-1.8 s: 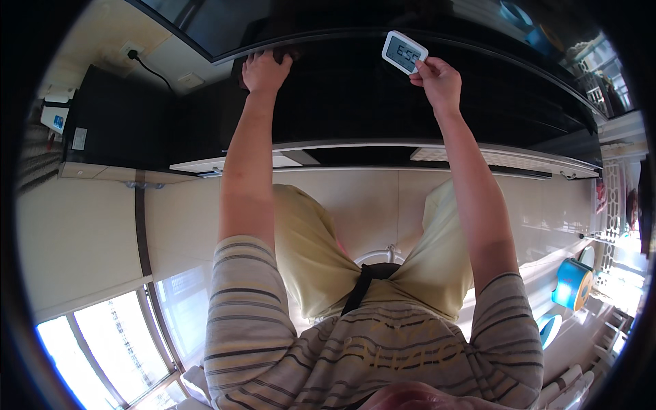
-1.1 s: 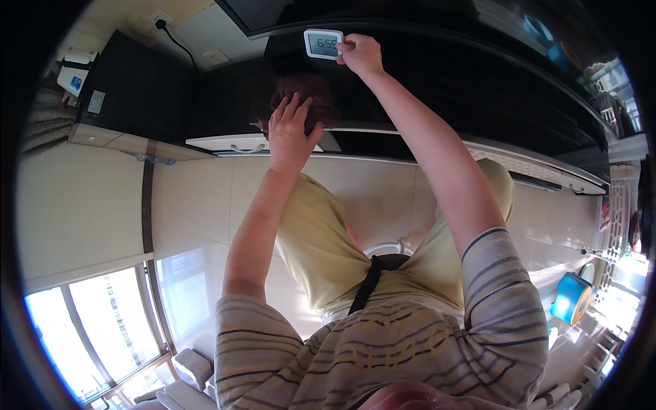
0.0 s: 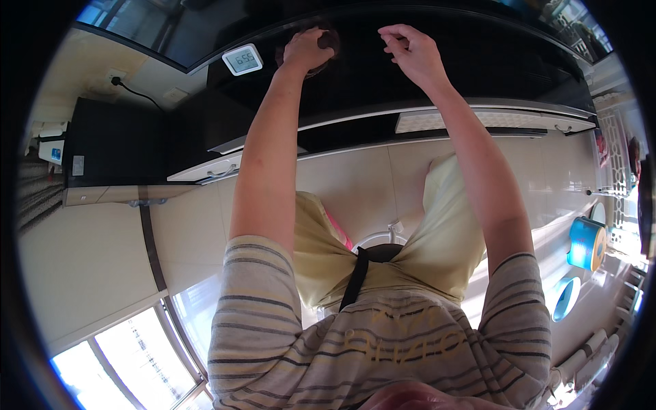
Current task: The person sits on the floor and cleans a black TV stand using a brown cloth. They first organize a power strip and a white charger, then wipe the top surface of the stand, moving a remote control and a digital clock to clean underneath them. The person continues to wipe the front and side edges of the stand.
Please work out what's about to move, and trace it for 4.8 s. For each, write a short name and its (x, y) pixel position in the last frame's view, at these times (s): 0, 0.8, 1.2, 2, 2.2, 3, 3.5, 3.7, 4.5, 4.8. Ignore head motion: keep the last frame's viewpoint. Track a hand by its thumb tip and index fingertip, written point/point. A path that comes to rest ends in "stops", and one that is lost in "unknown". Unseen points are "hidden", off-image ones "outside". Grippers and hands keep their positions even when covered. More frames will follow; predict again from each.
brown cloth: (316, 49) (237, 112) (197, 148) (344, 99) (284, 112) (311, 42) (310, 67) (310, 53) (313, 46) (318, 93)
left hand: (330, 53)/(325, 29) (242, 128)/(236, 110) (198, 136)/(189, 130) (337, 124)/(360, 114) (272, 138)/(290, 128) (315, 48)/(309, 31) (307, 77)/(311, 51) (304, 58)/(309, 35) (318, 64)/(315, 50) (333, 113)/(326, 88)
right hand: (385, 38)/(380, 33) (367, 67)/(363, 63) (376, 61)/(371, 58) (407, 67)/(401, 60) (404, 66)/(399, 62) (397, 72)/(396, 67) (385, 91)/(385, 74) (386, 87)/(386, 71) (397, 82)/(390, 66) (388, 82)/(393, 68)

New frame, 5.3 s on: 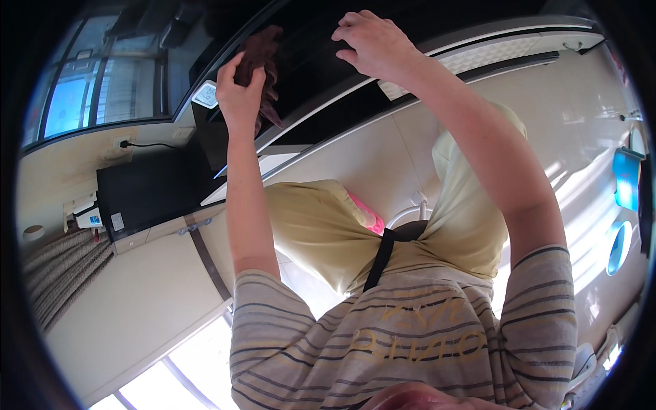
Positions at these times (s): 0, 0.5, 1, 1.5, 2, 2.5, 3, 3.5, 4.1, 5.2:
brown cloth: (258, 70) (285, 87) (325, 45) (260, 61) (284, 102) (325, 19) (371, 24) (265, 73) (252, 100) (313, 149)
left hand: (259, 69)/(244, 53) (289, 93)/(282, 76) (321, 69)/(318, 46) (257, 57)/(250, 45) (271, 113)/(279, 94) (332, 30)/(319, 15) (377, 51)/(378, 34) (263, 81)/(252, 64) (250, 121)/(242, 111) (310, 152)/(293, 128)

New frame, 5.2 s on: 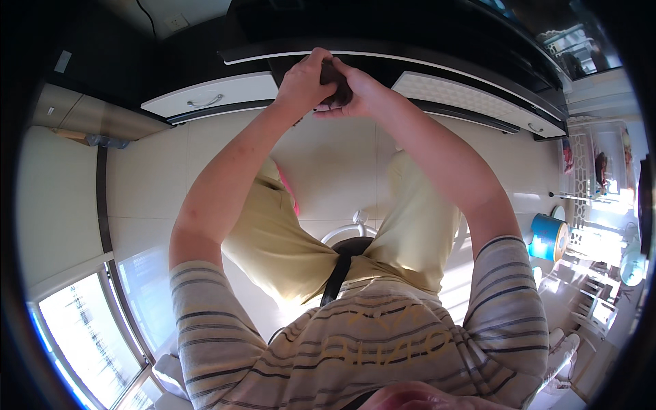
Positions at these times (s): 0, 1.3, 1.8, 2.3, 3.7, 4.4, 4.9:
brown cloth: (334, 86) (324, 85) (309, 81) (351, 85) (312, 41) (444, 43) (307, 32)
left hand: (329, 87)/(328, 59) (327, 137)/(324, 120) (326, 139)/(323, 123) (327, 140)/(323, 126) (281, 82)/(279, 71) (306, 65)/(303, 49) (298, 65)/(298, 41)
right hand: (331, 60)/(316, 73) (322, 90)/(325, 76) (306, 75)/(305, 70) (353, 95)/(351, 78) (298, 64)/(307, 34) (439, 53)/(452, 35) (320, 45)/(320, 26)

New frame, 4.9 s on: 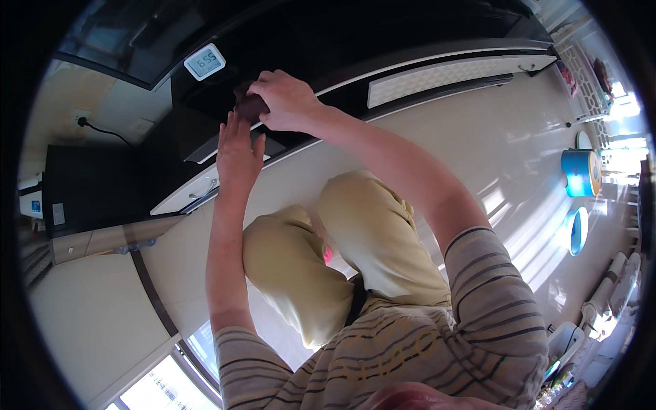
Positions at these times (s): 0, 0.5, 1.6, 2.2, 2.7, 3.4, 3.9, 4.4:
brown cloth: (250, 102) (294, 58) (184, 146) (190, 176) (224, 154) (225, 105) (222, 101) (210, 108)
left hand: (261, 135)/(248, 112) (252, 130)/(244, 112) (179, 210)/(168, 196) (169, 163)/(177, 153) (173, 168)/(169, 160) (174, 172)/(165, 165) (171, 173)/(164, 168) (172, 175)/(169, 171)
right hand: (269, 108)/(258, 89) (298, 82)/(289, 60) (193, 145)/(179, 134) (189, 172)/(181, 160) (232, 157)/(221, 141) (209, 112)/(210, 93) (219, 111)/(217, 95) (211, 121)/(210, 100)

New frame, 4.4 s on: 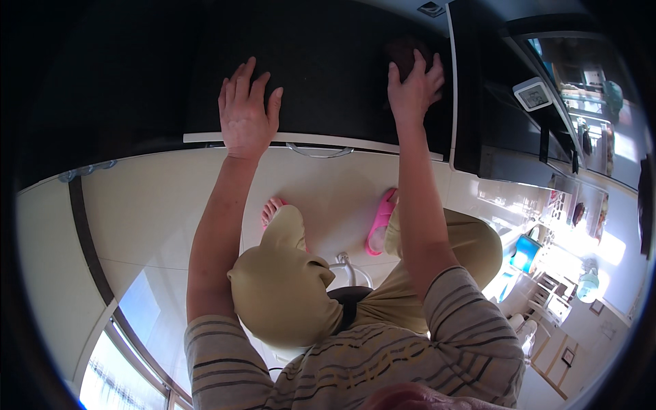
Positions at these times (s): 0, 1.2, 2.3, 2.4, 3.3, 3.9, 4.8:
brown cloth: (407, 58) (360, 11) (234, 15) (229, 7) (265, 96) (325, 111) (414, 131)
left hand: (276, 88)/(265, 75) (281, 90)/(270, 74) (264, 101)/(241, 68) (267, 100)/(244, 67) (197, 139)/(177, 114) (211, 146)/(183, 124) (231, 137)/(196, 113)
right hand: (390, 69)/(417, 53) (347, 20)/(356, 4) (231, 26)/(224, 4) (229, 15)/outside (224, 115)/(213, 90) (294, 116)/(282, 90) (403, 150)/(420, 134)

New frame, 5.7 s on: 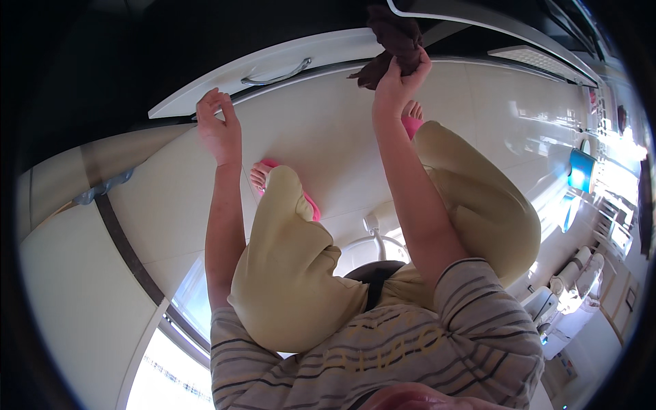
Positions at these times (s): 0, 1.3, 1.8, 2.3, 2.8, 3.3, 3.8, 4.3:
brown cloth: (394, 43) (316, 90) (232, 109) (222, 106) (302, 45) (316, 3) outside outside
left hand: (226, 94)/(217, 93) (259, 103)/(260, 93) (227, 130)/(233, 120) (213, 122)/(217, 110) (271, 90)/(262, 63) (257, 73)/(235, 46) (266, 85)/(256, 48) (264, 84)/(257, 51)
right hand: (395, 54)/(413, 45) (306, 92)/(318, 82) (231, 123)/(232, 102) (228, 124)/(226, 90) (292, 66)/(297, 32) (322, 27)/outside (297, 16)/outside (266, 15)/outside

